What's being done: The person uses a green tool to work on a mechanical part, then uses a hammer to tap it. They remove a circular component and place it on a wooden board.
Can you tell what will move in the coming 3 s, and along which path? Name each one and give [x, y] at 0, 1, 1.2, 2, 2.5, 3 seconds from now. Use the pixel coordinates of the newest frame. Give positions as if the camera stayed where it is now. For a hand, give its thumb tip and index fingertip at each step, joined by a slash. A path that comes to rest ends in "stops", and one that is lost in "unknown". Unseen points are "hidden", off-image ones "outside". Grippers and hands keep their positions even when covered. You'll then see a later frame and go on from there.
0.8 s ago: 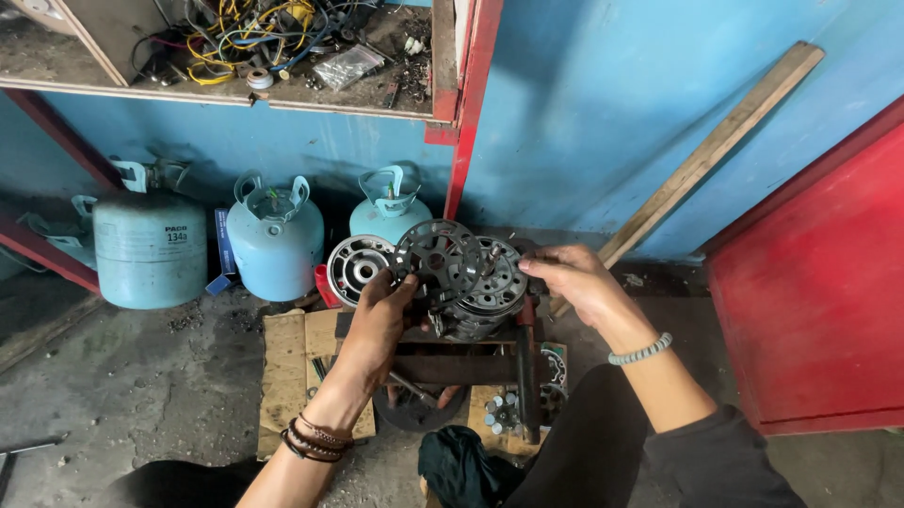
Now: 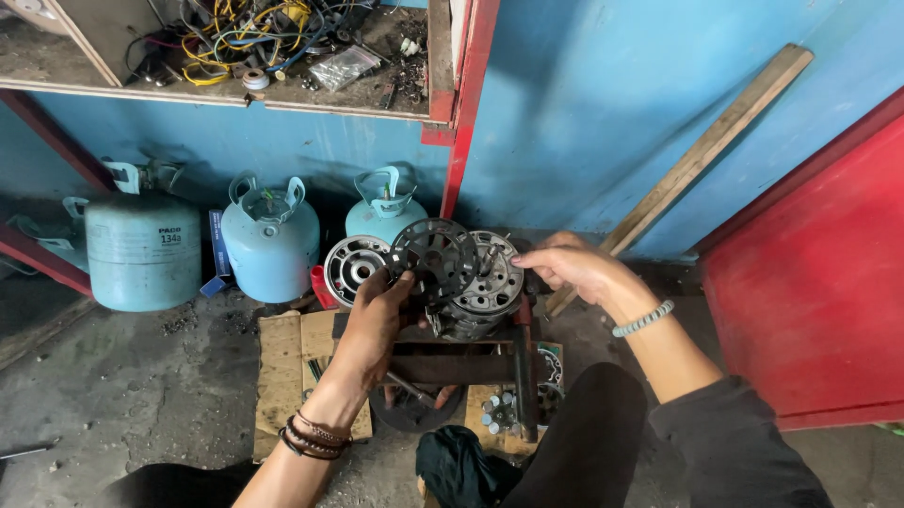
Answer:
dark perforated metal gasket disc: [434, 260] [409, 246] [406, 246] [333, 293] [321, 346] [328, 352]
silver round valve plate: [486, 272] [504, 247] [506, 245] [416, 309] [354, 354] [358, 359]
left hand: [413, 271]/[418, 272] [391, 261]/[398, 261] [385, 261]/[394, 259] [293, 320]/[317, 298] [282, 358]/[300, 349] [293, 355]/[311, 336]
right hand: [520, 261]/[549, 271] [540, 240]/[530, 243] [542, 237]/[533, 243] [457, 294]/[454, 308] [383, 340]/[382, 351] [381, 350]/[384, 361]

